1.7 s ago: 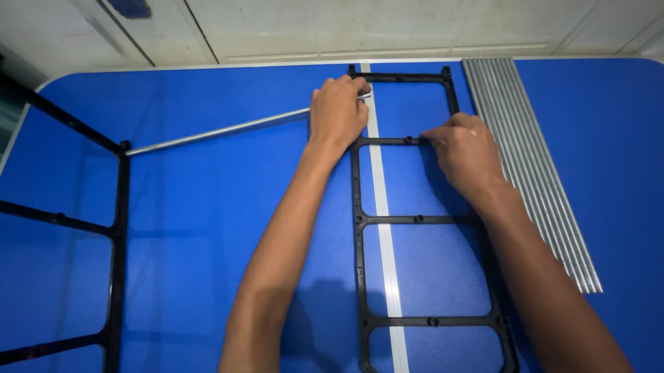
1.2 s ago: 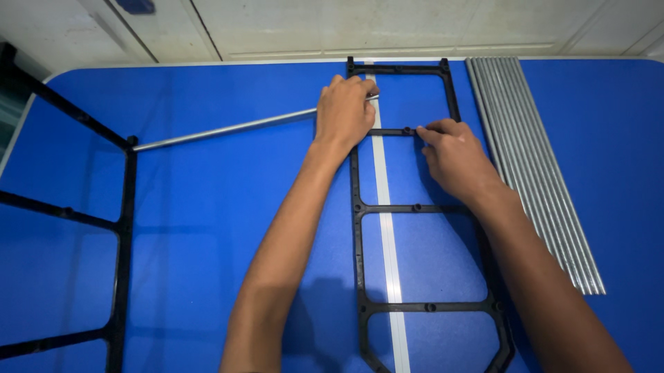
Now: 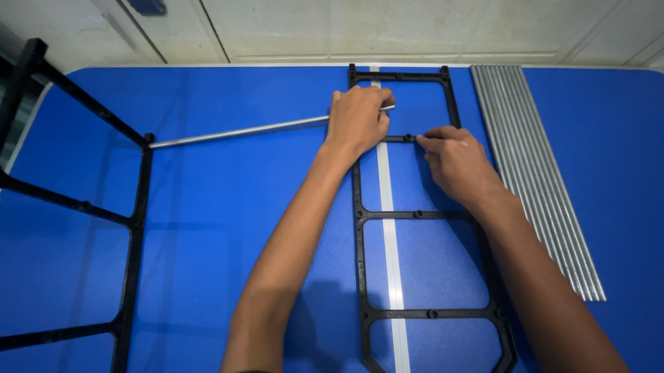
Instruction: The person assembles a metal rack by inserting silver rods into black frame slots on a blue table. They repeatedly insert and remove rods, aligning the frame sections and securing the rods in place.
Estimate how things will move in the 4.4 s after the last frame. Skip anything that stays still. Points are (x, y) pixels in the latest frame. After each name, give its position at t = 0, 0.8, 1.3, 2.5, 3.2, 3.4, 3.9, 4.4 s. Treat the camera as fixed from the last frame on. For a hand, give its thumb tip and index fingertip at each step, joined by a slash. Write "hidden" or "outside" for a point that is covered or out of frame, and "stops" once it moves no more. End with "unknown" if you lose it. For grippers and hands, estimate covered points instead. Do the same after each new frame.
black plastic ladder frame: (81, 206) (58, 265) (97, 310) (72, 274) (71, 283) (70, 282) (77, 275) (157, 254)
silver metal rod: (273, 126) (268, 130) (249, 147) (317, 191) (316, 196) (314, 198) (328, 130) (522, 167)
left hand: (380, 114)/(389, 103) (303, 107)/(306, 90) (131, 175)/(109, 162) (183, 149)/(182, 138) (181, 151)/(179, 141) (183, 152)/(180, 142) (193, 146)/(190, 135) (261, 144)/(259, 134)
right hand: (430, 152)/(421, 137) (371, 164)/(363, 134) (237, 160)/(221, 140) (228, 154)/(239, 149) (228, 161)/(241, 154) (230, 159)/(242, 153) (300, 86)/(288, 42) (510, 124)/(510, 94)

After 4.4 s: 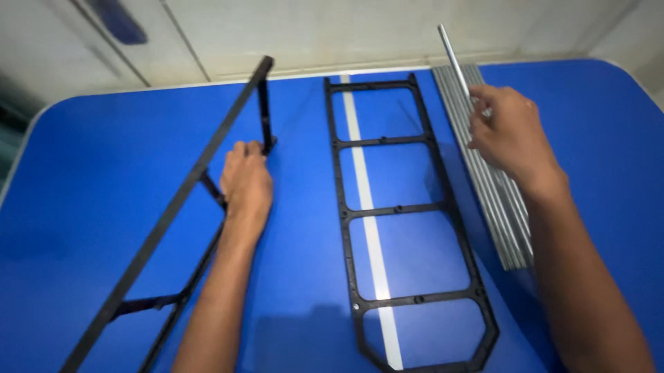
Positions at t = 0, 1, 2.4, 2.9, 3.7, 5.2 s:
black plastic ladder frame: (171, 275) (236, 231) (234, 227) (242, 214) (225, 250) (233, 227)
silver metal rod: (488, 145) (471, 186) (472, 167) (472, 167) hidden hidden
left hand: (263, 159)/(260, 151) (404, 145)/(403, 135) (403, 126)/(398, 120) (415, 137)/(406, 132) (322, 167)/(308, 169) (298, 202)/(281, 173)
right hand: (474, 115)/(470, 91) (454, 141)/(450, 121) (430, 127)/(427, 109) (425, 121)/(419, 111) (380, 216)/(365, 188) (369, 215)/(339, 204)

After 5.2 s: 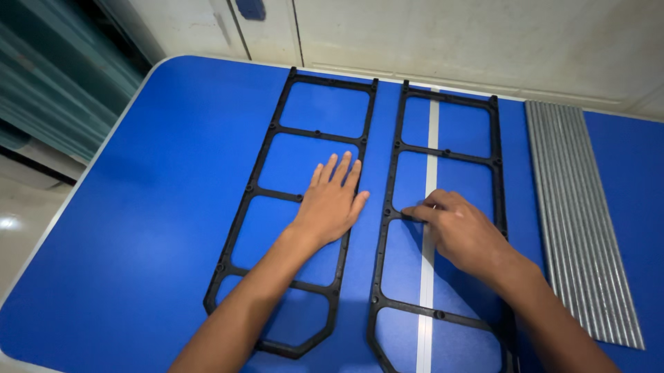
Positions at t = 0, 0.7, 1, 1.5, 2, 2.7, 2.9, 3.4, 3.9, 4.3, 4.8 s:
black plastic ladder frame: (295, 199) (293, 196) (295, 186) (295, 186) (295, 186) (295, 186) (295, 186) (293, 203) (281, 255) stops
silver metal rod: hidden hidden hidden hidden (610, 210) outside (659, 160) (443, 106) (426, 82) (421, 52) (407, 54)
left hand: (364, 194)/(355, 162) (363, 193)/(354, 156) (391, 195)/(381, 147) (534, 245)/(542, 206) (536, 256)/(545, 211) (567, 248)/(579, 201) (537, 215)/(551, 173) (363, 165)/(361, 148) (354, 207)/(344, 186) (367, 159)/(355, 132) (357, 158)/(351, 137)
right hand: (435, 227)/(407, 208) (443, 228)/(412, 212) (448, 228)/(410, 209) (630, 236)/(636, 209) (616, 246)/(625, 229) outside outside (457, 165)/(427, 150) (407, 153)/(391, 136) (383, 120)/(386, 89) (366, 124)/(368, 103)

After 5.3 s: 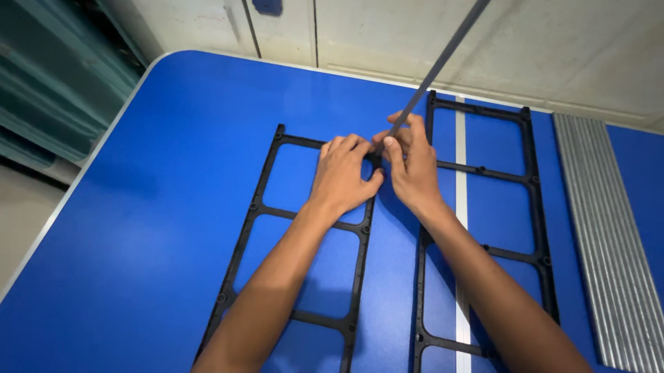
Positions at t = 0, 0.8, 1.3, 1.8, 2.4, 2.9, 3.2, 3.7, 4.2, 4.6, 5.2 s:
black plastic ladder frame: (296, 282) (296, 283) (293, 282) (234, 278) (180, 256) (192, 246) (193, 246) (179, 259) (171, 262) (169, 263) (182, 227)
silver metal rod: (434, 73) (402, 77) (405, 63) (529, 108) (461, 184) (456, 178) (452, 173) (443, 175) (434, 170) (421, 163) (413, 162)
left hand: (379, 173)/(372, 148) (379, 170)/(368, 148) (381, 174)/(371, 140) (355, 158)/(364, 130) (406, 169)/(407, 155) (423, 173)/(426, 160) (428, 169)/(430, 159) (444, 179)/(450, 169) (444, 179)/(451, 171) (437, 173)/(442, 165) (457, 186)/(463, 173)
right hand: (389, 138)/(392, 118) (380, 138)/(383, 119) (377, 137)/(383, 123) (429, 153)/(423, 128) (421, 172)/(416, 163) (446, 174)/(436, 160) (460, 179)/(453, 168) (459, 185)/(458, 175) (457, 183)/(459, 173) (475, 185)/(469, 173) (530, 192)/(545, 180)

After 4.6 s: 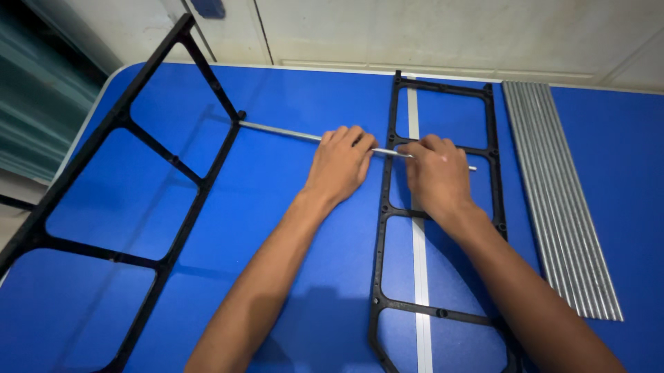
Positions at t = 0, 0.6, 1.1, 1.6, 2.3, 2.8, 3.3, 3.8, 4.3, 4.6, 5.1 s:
black plastic ladder frame: (107, 255) (117, 221) (115, 214) (115, 214) (115, 214) (105, 228) (112, 226) (112, 226) (112, 226) (112, 226) (123, 233)
black plastic ladder frame: (442, 218) (442, 218) (444, 218) (443, 206) (439, 205) (499, 229) (510, 249) (527, 269) (505, 280) (491, 283) (497, 278)
silver metal rod: (358, 146) (351, 146) (346, 149) (340, 145) (334, 141) (308, 140) (300, 140) (297, 138) (300, 136) (305, 135) (309, 138)
left hand: (371, 154)/(376, 145) (391, 164)/(396, 152) (395, 165)/(390, 157) (386, 157)/(384, 153) (378, 151)/(379, 144) (350, 146)/(366, 133) (344, 145)/(358, 131) (341, 140)/(353, 129) (348, 139)/(360, 130) (359, 135)/(365, 130) (368, 136)/(372, 132)
right hand: (409, 162)/(402, 151) (461, 162)/(474, 150) (497, 165)/(504, 147) (524, 118)/(519, 98) (474, 118)/(469, 115) (441, 164)/(449, 132) (427, 174)/(438, 170) (434, 185)/(445, 190) (424, 191)/(430, 150) (429, 195)/(433, 143) (431, 190)/(430, 147)

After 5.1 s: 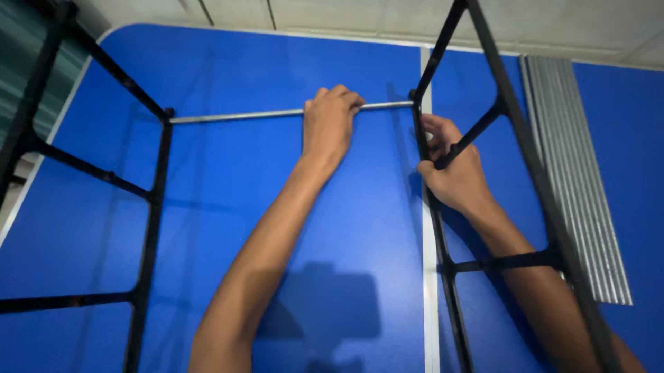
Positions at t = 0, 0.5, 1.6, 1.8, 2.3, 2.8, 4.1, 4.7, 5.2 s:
black plastic ladder frame: (83, 228) (122, 201) (105, 207) stops
black plastic ladder frame: (496, 263) (515, 226) stops
silver metal rod: (293, 112) (327, 77) (325, 69) stops
silver metal rod: hidden hidden outside outside outside hidden (55, 268) (186, 208) (227, 193)
left hand: (358, 107)/(362, 103) (392, 78)/(398, 76) outside outside outside outside (229, 88)/(189, 53) (240, 116)/(221, 93) (235, 114)/(181, 73)
right hand: (426, 165)/(425, 118) (459, 156)/(465, 125) (610, 199)/(618, 189) (605, 197)/(617, 187) (604, 204)/(607, 194) outside (344, 189)/(333, 155) (329, 170)/(320, 157) (320, 172)/(315, 156)

